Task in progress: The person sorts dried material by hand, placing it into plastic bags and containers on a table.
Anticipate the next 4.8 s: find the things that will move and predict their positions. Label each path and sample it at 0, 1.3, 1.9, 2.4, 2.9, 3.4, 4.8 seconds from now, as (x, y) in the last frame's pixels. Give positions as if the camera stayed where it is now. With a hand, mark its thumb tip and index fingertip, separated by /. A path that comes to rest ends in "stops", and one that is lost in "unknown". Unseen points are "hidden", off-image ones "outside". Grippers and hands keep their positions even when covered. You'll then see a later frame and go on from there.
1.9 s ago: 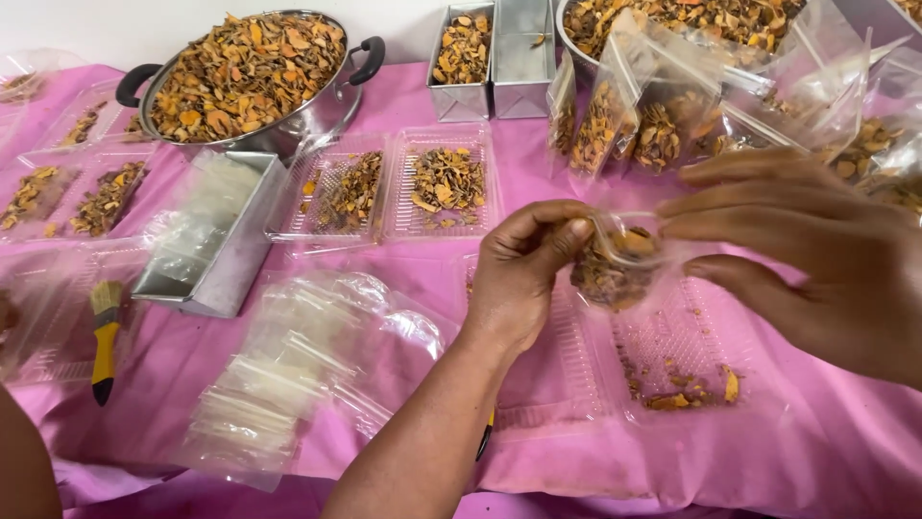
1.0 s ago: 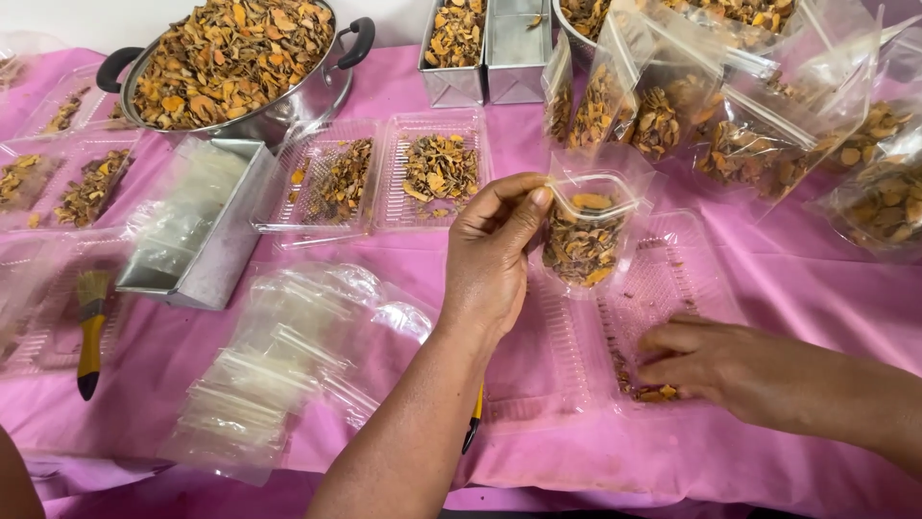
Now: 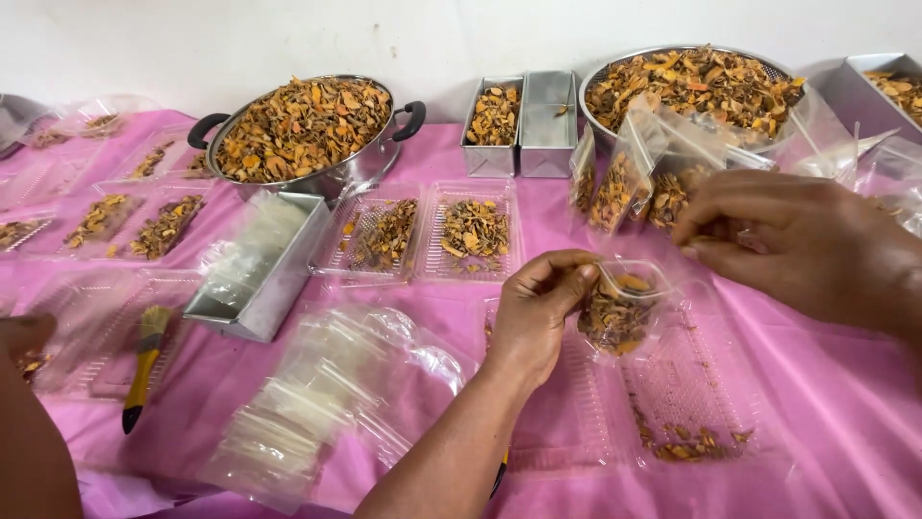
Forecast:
small clear zip bag of dried slices: (621, 307) (620, 303) (620, 303) (617, 299) (625, 311) (630, 310) (639, 262)
left hand: (592, 276)/(591, 259) (582, 269)/(578, 252) (581, 268)/(576, 251) (578, 265)/(573, 249) (592, 277)/(590, 259) (590, 275)/(590, 259) (579, 270)/(574, 251)
right hand: (701, 257)/(683, 242) (700, 446)/(678, 456) (717, 455)/(681, 476) (697, 444)/(676, 462) (681, 239)/(656, 228) (728, 199)/(703, 193) (716, 354)/(715, 358)

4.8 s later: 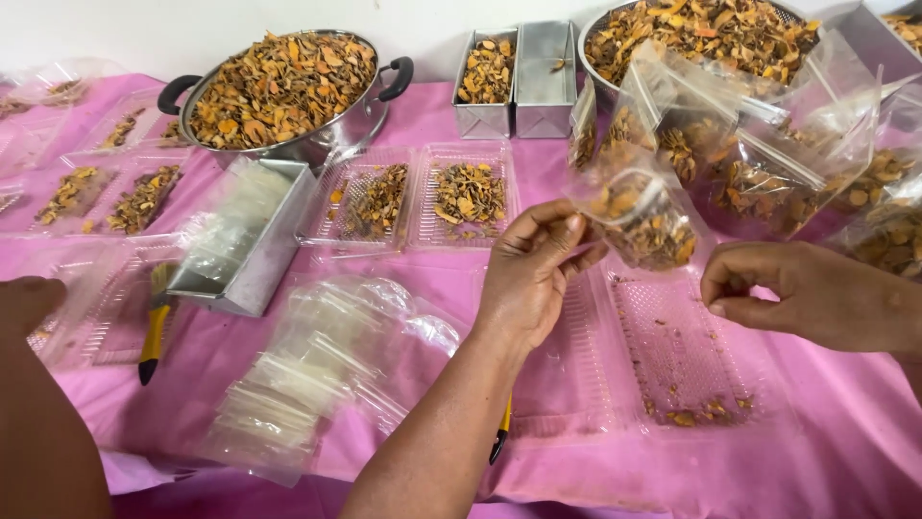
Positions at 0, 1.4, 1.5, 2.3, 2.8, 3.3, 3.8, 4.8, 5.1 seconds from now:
small clear zip bag of dried slices: (643, 219) (654, 267) (652, 262) (655, 271) (657, 276) (662, 274) (664, 276) (636, 289) (642, 297)
left hand: (579, 229)/(574, 209) (611, 247)/(609, 229) (609, 242)/(607, 227) (615, 249)/(615, 234) (620, 252)/(618, 233) (621, 252)/(620, 231) (622, 251)/(622, 232) (623, 252)/(623, 238) (628, 260)/(629, 249)
right hand: (718, 313)/(717, 317) (753, 404)/(704, 405) (738, 415)/(707, 411) (724, 221)/(696, 217) (764, 408)/(785, 400) (734, 403)/(745, 402) (760, 400)/(769, 408) (679, 284)/(647, 289) (686, 291)/(645, 308)

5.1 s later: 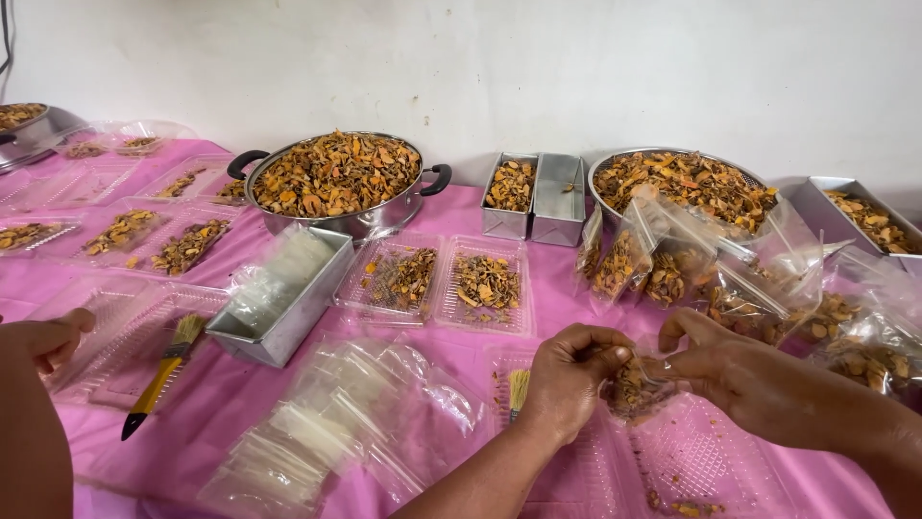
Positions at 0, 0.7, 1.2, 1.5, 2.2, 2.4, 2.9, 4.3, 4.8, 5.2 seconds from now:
small clear zip bag of dried slices: (637, 386) (643, 384) (646, 389) (647, 389) (647, 394) (651, 389) (652, 398) (683, 409) (662, 408) (661, 414)
left hand: (625, 352)/(626, 343) (625, 349)/(633, 342) (629, 354)/(634, 345) (626, 348)/(629, 339) (631, 354)/(634, 343) (631, 351)/(634, 340) (647, 361)/(650, 351) (659, 377)/(659, 360) (650, 378)/(652, 372) (666, 385)/(667, 368)
right hand: (674, 383)/(640, 397) (694, 381)/(657, 363) (698, 380)/(665, 375) (686, 382)/(679, 373) (688, 400)/(660, 365) (693, 399)/(675, 371) (695, 394)/(658, 371) (694, 371)/(687, 364) (684, 379)/(675, 376) (677, 376)/(674, 379)

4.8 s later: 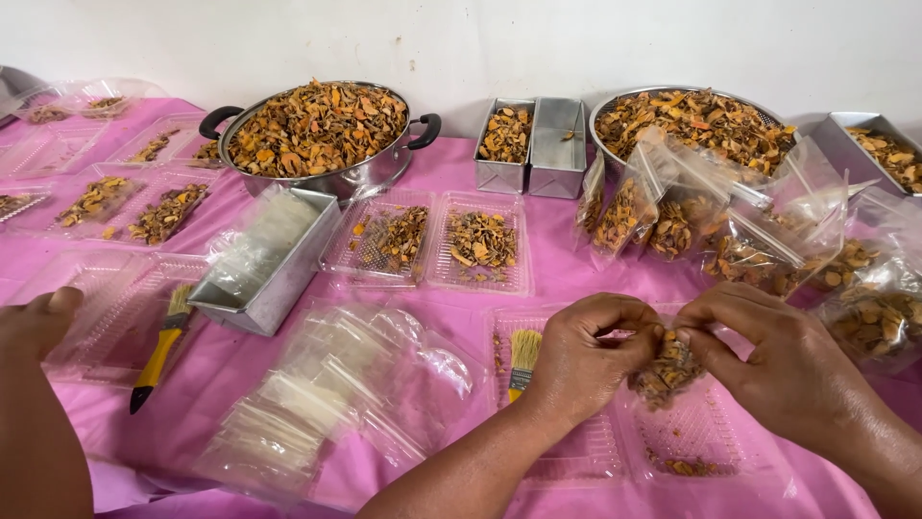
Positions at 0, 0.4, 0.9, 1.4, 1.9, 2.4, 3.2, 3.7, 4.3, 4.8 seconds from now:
small clear zip bag of dried slices: (666, 365) (665, 371) (659, 367) (659, 375) (666, 398) (662, 382) (669, 390) (666, 387) (651, 379) (662, 374)
left hand: (655, 335)/(657, 328) (672, 342)/(673, 324) (658, 332)/(661, 324) (669, 340)/(669, 328) (678, 357)/(679, 347) (672, 345)/(673, 338) (676, 350)/(679, 340) (684, 364)/(686, 344) (667, 346)/(668, 337) (671, 345)/(668, 333)
right hand: (690, 334)/(680, 331) (683, 332)/(679, 334) (696, 360)/(701, 327) (687, 364)/(684, 342) (695, 368)/(694, 357) (697, 364)/(689, 351) (706, 367)/(697, 355) (705, 350)/(699, 357) (689, 371)/(681, 345) (711, 379)/(702, 331)

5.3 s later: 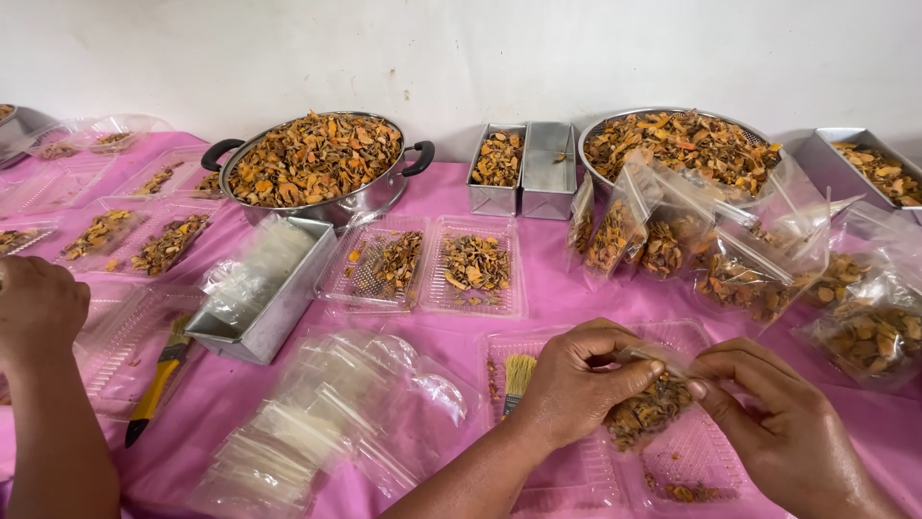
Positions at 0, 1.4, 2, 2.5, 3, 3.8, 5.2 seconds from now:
right hand: (697, 390)/(687, 382) (731, 380)/(734, 381) (751, 384)/(734, 387) (707, 433)/(658, 415) (708, 378)/(711, 375) (684, 369)/(696, 332) (693, 386)/(686, 362)

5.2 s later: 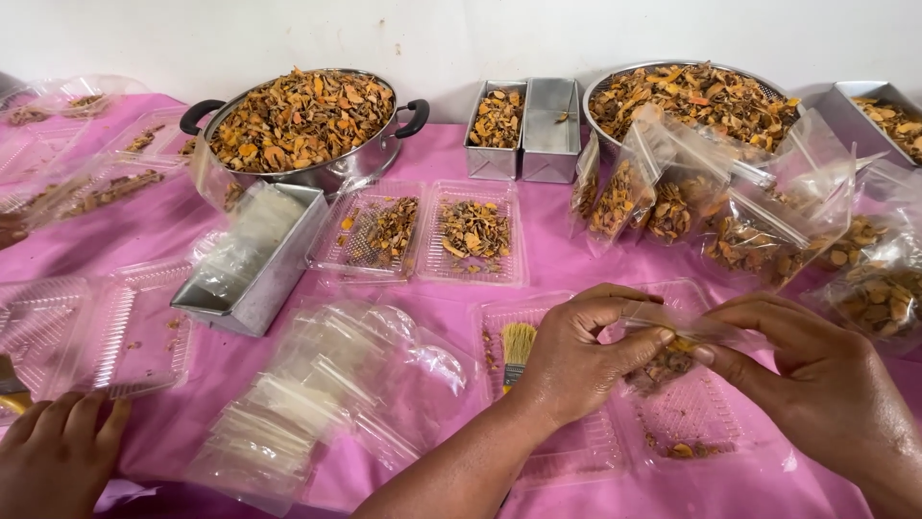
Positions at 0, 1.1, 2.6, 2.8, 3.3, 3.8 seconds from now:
small clear zip bag of dried slices: (664, 356) (683, 369) (667, 358) (671, 365) (678, 353) (680, 351)
left hand: (666, 334)/(673, 314) (676, 346)/(675, 327) (642, 322)/(642, 310) (646, 324)/(646, 317) (654, 320)/(653, 306) (635, 304)/(639, 296)
right hand: (701, 353)/(695, 328) (720, 346)/(718, 337) (732, 346)/(725, 324) (744, 354)/(731, 332) (753, 337)/(747, 324) (683, 391)/(667, 371)

